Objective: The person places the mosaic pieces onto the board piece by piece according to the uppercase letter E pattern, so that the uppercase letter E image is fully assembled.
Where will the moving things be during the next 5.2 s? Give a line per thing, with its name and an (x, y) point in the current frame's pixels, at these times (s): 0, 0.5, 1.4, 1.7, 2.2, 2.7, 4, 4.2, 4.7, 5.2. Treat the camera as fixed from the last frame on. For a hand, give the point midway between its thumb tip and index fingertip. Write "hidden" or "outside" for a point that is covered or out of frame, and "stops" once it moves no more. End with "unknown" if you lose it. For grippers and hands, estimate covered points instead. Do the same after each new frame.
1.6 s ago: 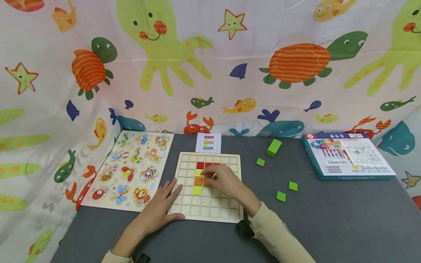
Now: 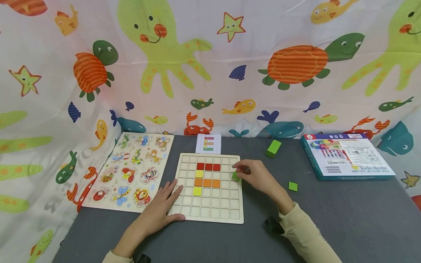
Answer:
green square mosaic tile: (236, 177) (209, 197) (196, 201) stops
green square mosaic tile: (293, 186) (293, 186) (293, 186) (293, 186) (293, 186) (293, 186) (252, 183) (238, 186) (214, 195) (205, 201)
right hand: (235, 172) (208, 193) (195, 197) (206, 191) (258, 174) (294, 181) (252, 178) (238, 179) (214, 190) (205, 197)

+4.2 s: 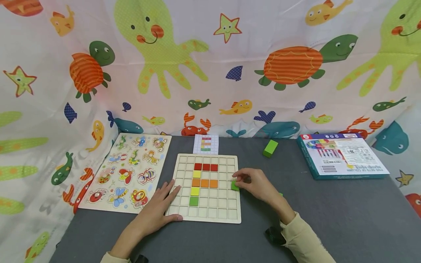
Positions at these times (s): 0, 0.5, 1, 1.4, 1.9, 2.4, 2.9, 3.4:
green square mosaic tile: (235, 186) (211, 195) (203, 201) stops
green square mosaic tile: (278, 196) (278, 196) (278, 196) (278, 196) (278, 196) (278, 196) (278, 196) (251, 192)
right hand: (235, 179) (212, 190) (203, 197) (204, 195) (252, 180) (272, 189) (273, 191) (248, 188)

